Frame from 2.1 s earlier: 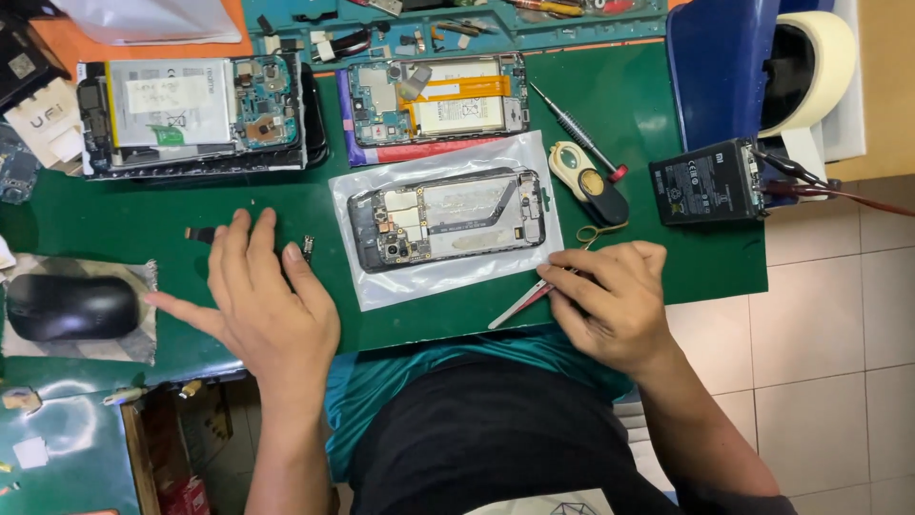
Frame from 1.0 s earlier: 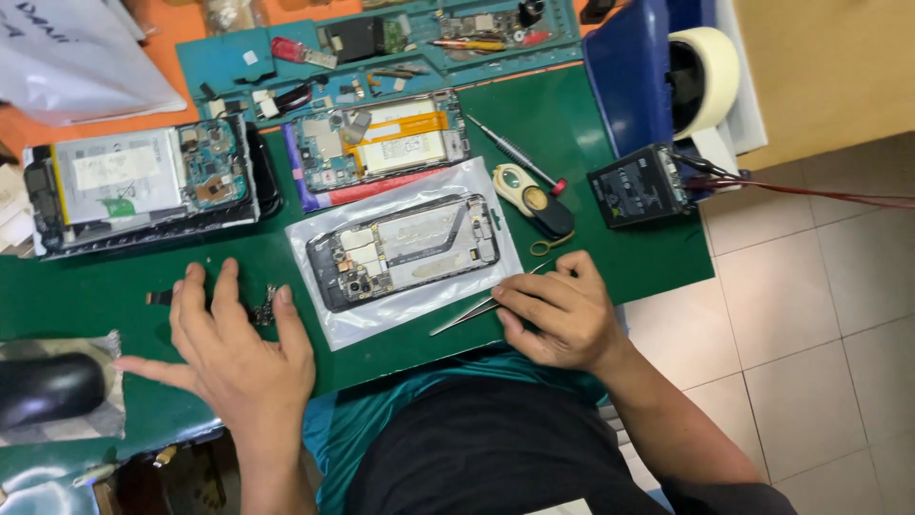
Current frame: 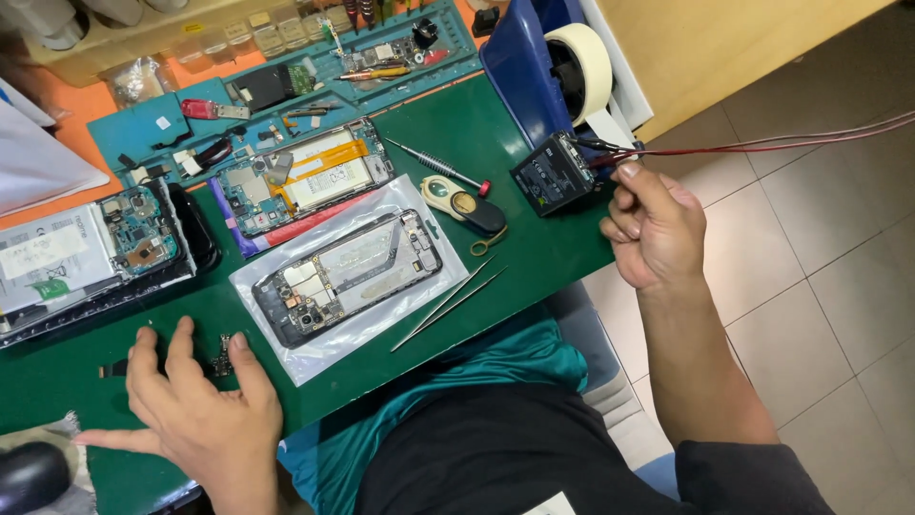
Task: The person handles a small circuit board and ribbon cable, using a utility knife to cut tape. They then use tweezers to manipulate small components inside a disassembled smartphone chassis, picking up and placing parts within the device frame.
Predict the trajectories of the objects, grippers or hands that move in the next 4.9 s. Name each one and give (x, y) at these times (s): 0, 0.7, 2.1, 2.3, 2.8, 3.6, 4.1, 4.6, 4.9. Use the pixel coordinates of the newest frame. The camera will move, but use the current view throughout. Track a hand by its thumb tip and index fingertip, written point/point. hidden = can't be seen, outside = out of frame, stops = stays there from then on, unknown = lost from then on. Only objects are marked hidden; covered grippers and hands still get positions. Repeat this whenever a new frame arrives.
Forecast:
small piece of white masking tape: hidden hidden (628, 161) (629, 169) (634, 165) (611, 180) (532, 270) (419, 395) (408, 380)
left hand: (229, 335)/(186, 324) (230, 342)/(184, 325) (236, 342)/(196, 324) (235, 341)/(196, 323) (236, 345)/(200, 325) (233, 338)/(197, 327) (249, 370)/(227, 365) (409, 406)/(390, 368) (398, 391)/(375, 356)
right hand: (622, 166)/(618, 176) (626, 175)/(630, 187) (633, 171)/(633, 188) (638, 187)/(639, 205) (647, 166)/(648, 181) (616, 179)/(615, 187) (553, 271)/(541, 268) (431, 390)/(425, 385) (443, 369)/(437, 364)

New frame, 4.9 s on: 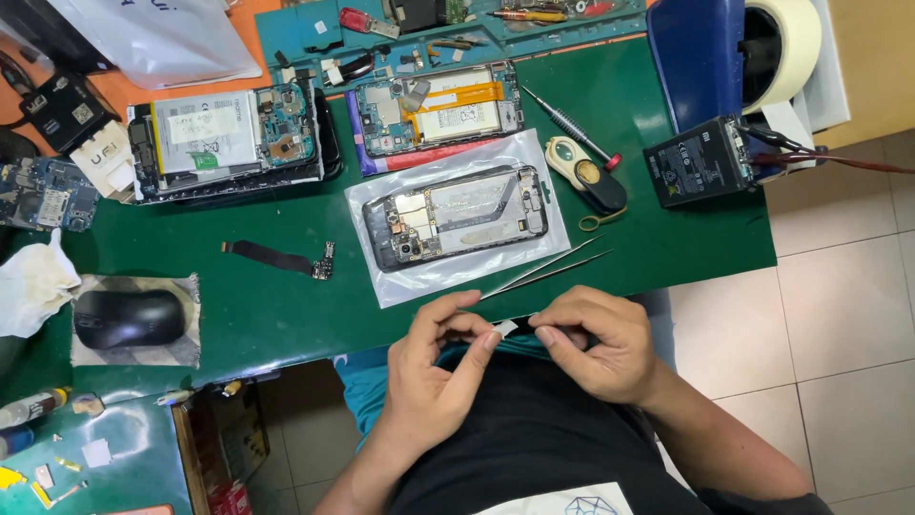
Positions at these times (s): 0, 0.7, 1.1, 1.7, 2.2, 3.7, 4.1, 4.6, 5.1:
black-handled scissors: hidden hidden hidden hidden (605, 393) (496, 388) (490, 383) stops
small piece of white masking tape: (505, 329) (481, 332) (391, 293) (397, 302) (382, 289) (435, 325) (446, 325) stops
left hand: (492, 336)/(477, 297) (465, 336)/(438, 285) (391, 306)/(346, 272) (397, 315)/(356, 280) (382, 305)/(349, 265) (424, 330)/(384, 268) (439, 334)/(390, 267) stops
right hand: (540, 329)/(535, 323) (490, 321)/(491, 325) (361, 3)/outside outside (612, 391)/(595, 376) (504, 444)/(488, 398) (496, 428)/(482, 388) (491, 429)/(475, 390) (490, 428)/(473, 389)

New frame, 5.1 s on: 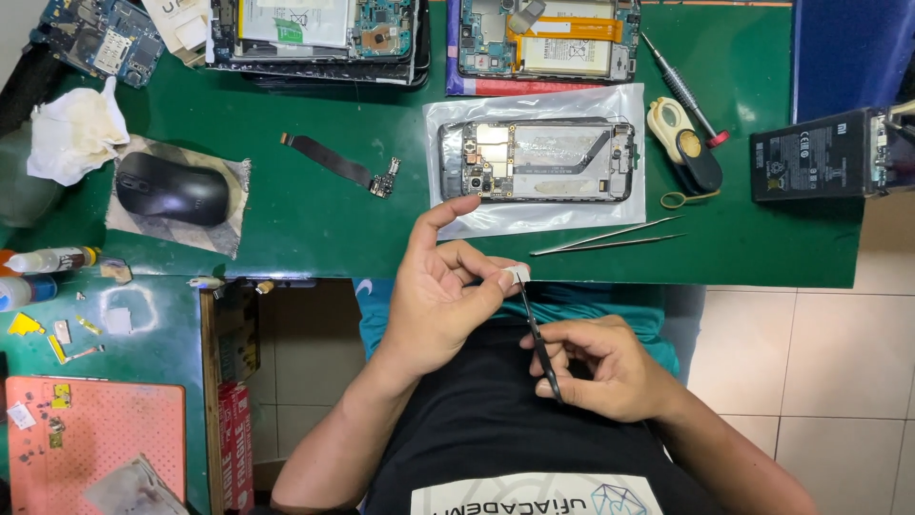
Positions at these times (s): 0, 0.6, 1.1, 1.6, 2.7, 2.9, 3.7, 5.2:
metal tweezers: (606, 239) (606, 239) (606, 239) (606, 239) (606, 239) (606, 239) (606, 239) (718, 262)
black-handled scissors: (539, 342) (540, 332) (535, 322) (533, 345) (566, 313) (611, 305) (709, 244) (727, 241)
small piece of white masking tape: (518, 273) (509, 273) (478, 264) (446, 255) (507, 272) (520, 305) (537, 275) (614, 240)
left hand: (509, 279)/(473, 202) (508, 276)/(469, 202) (453, 267)/(461, 262) (440, 266)/(449, 244) (503, 282)/(506, 273) (500, 303)/(507, 300) (524, 275)/(531, 276) (566, 216)/(594, 110)
right hand: (535, 388)/(524, 346) (533, 381)/(528, 343) (535, 375)/(534, 334) (542, 405)/(530, 351) (557, 361)/(560, 312) (625, 341)/(621, 295) (723, 270)/(704, 232) (689, 247)/(719, 242)

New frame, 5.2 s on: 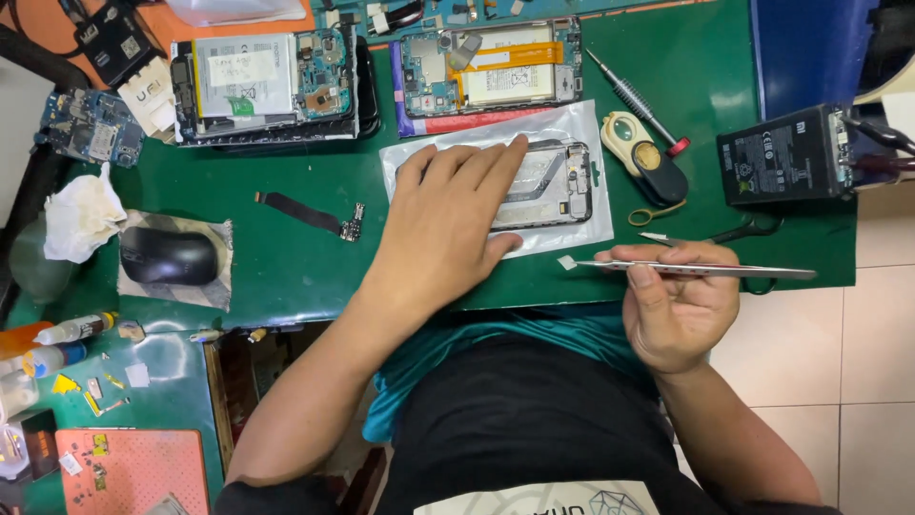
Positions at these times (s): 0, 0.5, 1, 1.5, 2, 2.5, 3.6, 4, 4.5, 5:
metal tweezers: (693, 269) (716, 262) (695, 298) (644, 324) (650, 334) (654, 334) (663, 344) (662, 348) (660, 368) (665, 399)
disassembled phone chassis with black ribbon cable: (512, 187) (512, 189) (511, 399) (496, 435) (498, 435) (500, 434) (503, 440) (502, 439) (499, 440) (494, 438)
small piece of white masking tape: (566, 263) (595, 263) (554, 358) (505, 387) (502, 388) (503, 384) (505, 386) (504, 386) (501, 387) (494, 387)
left hand: (516, 243)/(521, 141) (509, 239)/(515, 153) (545, 420)/(498, 301) (482, 401)/(481, 354) (490, 401)/(483, 354) (493, 397)/(484, 355) (501, 401)/(482, 365) (504, 394)/(483, 366) (505, 390)/(482, 371) (498, 383)/(475, 366)
right hand: (641, 265)/(672, 258) (672, 264)/(700, 253) (631, 330)/(648, 303) (580, 362)/(588, 335) (577, 365)/(593, 341) (573, 362)/(589, 340) (578, 373)/(595, 352) (577, 372)/(594, 351) (569, 383)/(592, 365) (589, 403)/(612, 388)

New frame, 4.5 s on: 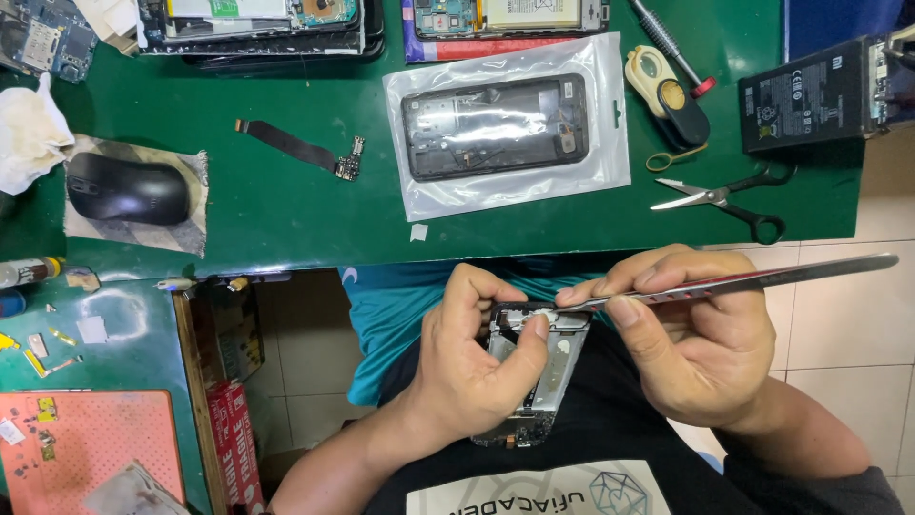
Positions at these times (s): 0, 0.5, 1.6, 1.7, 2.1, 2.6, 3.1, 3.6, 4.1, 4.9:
metal tweezers: (726, 285) (737, 313) (561, 407) (565, 402) (583, 400) (638, 310) (757, 352) (650, 419) (653, 430) (653, 427)
disassembled phone chassis with black ribbon cable: (533, 375) (525, 374) (511, 384) (511, 380) (514, 379) (528, 384) stops
left hand: (540, 323)/(513, 305) (530, 316)/(505, 300) (488, 328)/(565, 295) (479, 320)/(566, 289) (473, 310)/(572, 284) (542, 334)/(525, 236) (534, 324)/(556, 260) (534, 324)/(556, 266) (529, 325)/(555, 273) (523, 333)/(554, 272)
right hand: (619, 307)/(652, 284) (645, 325)/(681, 303) (557, 345)/(531, 306) (565, 350)/(530, 306) (563, 341)/(529, 313) (569, 325)/(558, 295) (743, 337)/(661, 291) (591, 382)/(591, 371) (588, 391)/(583, 373) (584, 386)/(585, 377)

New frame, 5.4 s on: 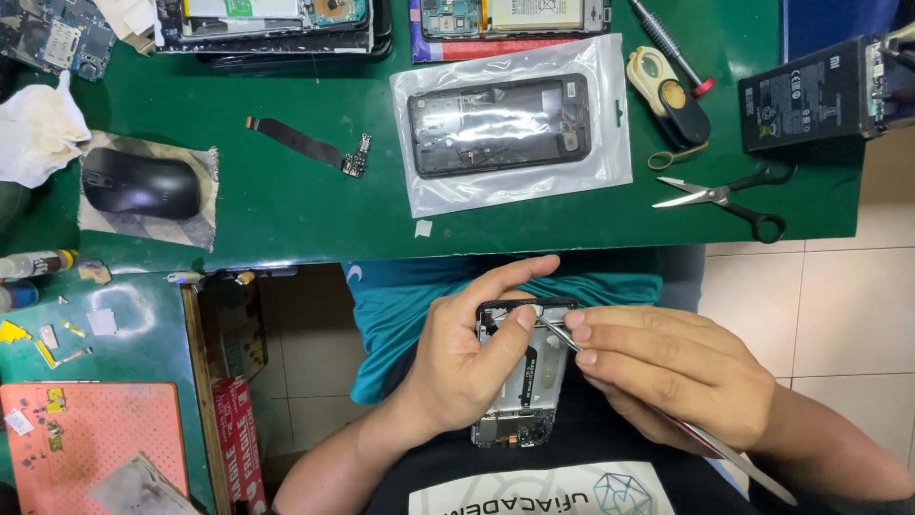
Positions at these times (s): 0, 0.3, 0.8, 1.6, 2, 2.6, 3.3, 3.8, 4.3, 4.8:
metal tweezers: (662, 412) (655, 414) (644, 428) (645, 434) (696, 412) (670, 406) (661, 396) (683, 333) (673, 279) (667, 270)
left hand: (530, 309)/(552, 263) (524, 313)/(552, 265) (525, 315)/(552, 276) (518, 317)/(553, 277) (540, 309)/(557, 300) (506, 339)/(552, 291) (509, 329)/(553, 300) stops
right hand: (589, 371)/(583, 357) (592, 375)/(585, 360) (582, 383)/(573, 367) (579, 387)/(571, 371) (646, 391)/(646, 364) (594, 379)/(587, 356) (589, 376)/(581, 359) (622, 344)/(598, 331) (601, 307)/(593, 296) (598, 299)/(592, 287)

